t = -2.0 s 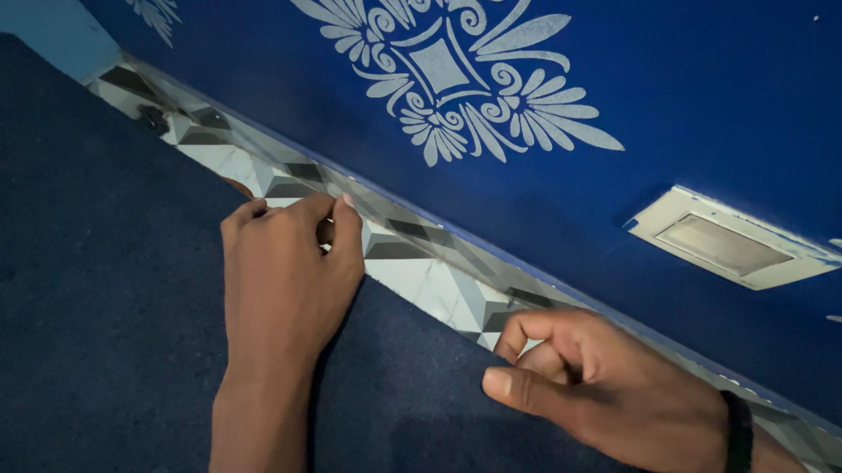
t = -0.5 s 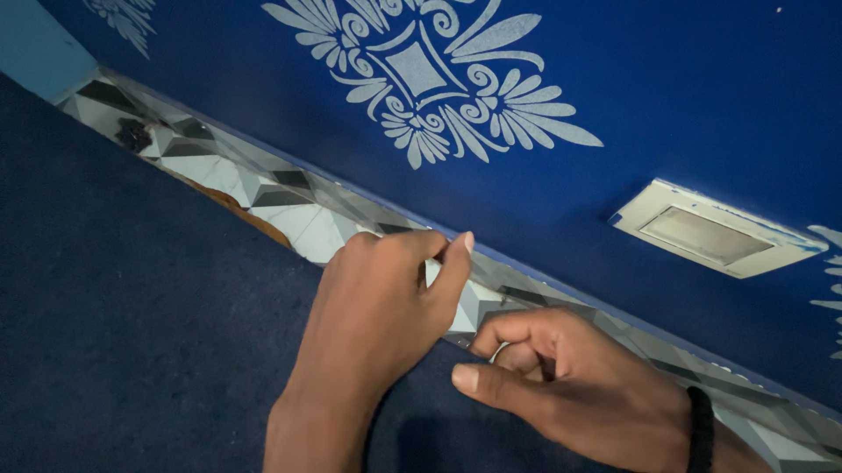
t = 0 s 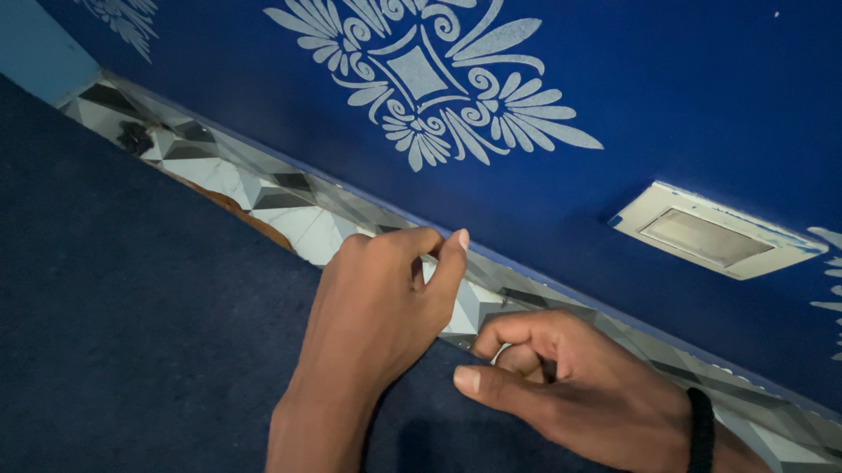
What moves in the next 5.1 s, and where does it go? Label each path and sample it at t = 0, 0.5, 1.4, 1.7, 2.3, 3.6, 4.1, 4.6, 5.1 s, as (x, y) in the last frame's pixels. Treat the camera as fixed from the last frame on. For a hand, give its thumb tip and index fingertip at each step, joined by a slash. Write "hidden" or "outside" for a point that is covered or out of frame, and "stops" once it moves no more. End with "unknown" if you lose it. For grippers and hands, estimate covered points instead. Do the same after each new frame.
dark blue felt mat: (158, 335) (159, 329) (158, 323) (152, 326) (135, 335) (133, 339) (95, 349) (207, 384) (416, 449)
left hand: (458, 241)/(436, 284) (460, 236)/(436, 281) (398, 200)/(389, 219) (326, 200)/(322, 225) (351, 204)/(341, 225) (462, 254)/(444, 274) (454, 250)/(437, 284) (422, 254)/(412, 271) (428, 237)/(408, 263)
right hand: (460, 387)/(484, 402) (462, 384)/(487, 400) (445, 362)/(470, 355) (443, 359)/(481, 378) (408, 383)/(459, 355) (432, 449)/(499, 416) (413, 434)/(499, 395) (396, 421)/(483, 381) (583, 453)/outside

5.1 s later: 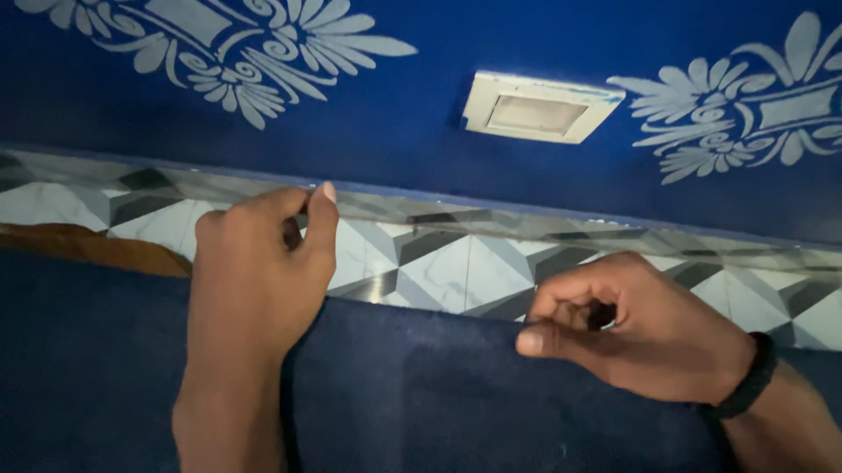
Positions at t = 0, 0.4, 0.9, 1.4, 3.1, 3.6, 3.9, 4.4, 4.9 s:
dark blue felt mat: (368, 401) (369, 400) (400, 394) (402, 397) outside outside outside outside outside
left hand: (327, 191)/(317, 225) (411, 229)/(384, 260) (438, 240)/(409, 253) (436, 238)/(410, 247) outside outside outside outside unknown
right hand: (521, 352)/(549, 361) (497, 378)/(542, 361) (454, 342)/(491, 322) (440, 333)/(460, 298) unknown

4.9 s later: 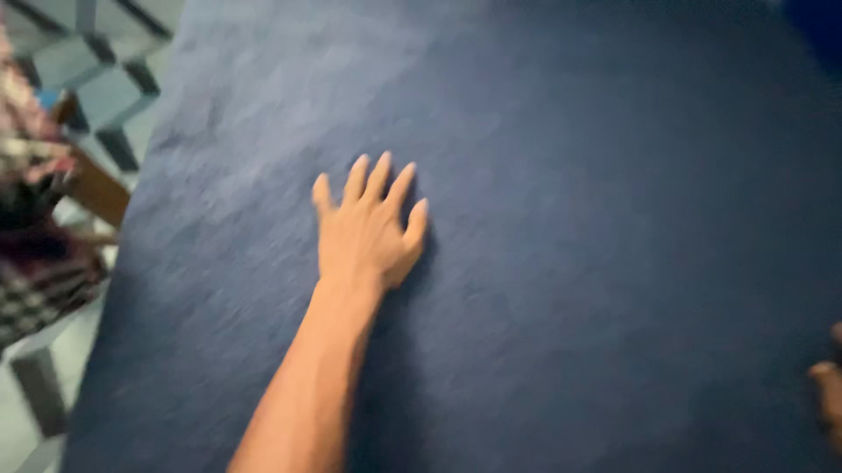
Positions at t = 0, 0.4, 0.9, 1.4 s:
dark blue felt mat: (487, 236) (570, 250) (573, 234) (531, 208)
left hand: (442, 222)/(427, 179) (450, 213)/(426, 168) (438, 268)/(407, 217) (430, 265)/(399, 214)
right hand: (709, 322)/(746, 289) (683, 304)/(732, 276) (586, 242)/(636, 229) (568, 239)/(613, 223)

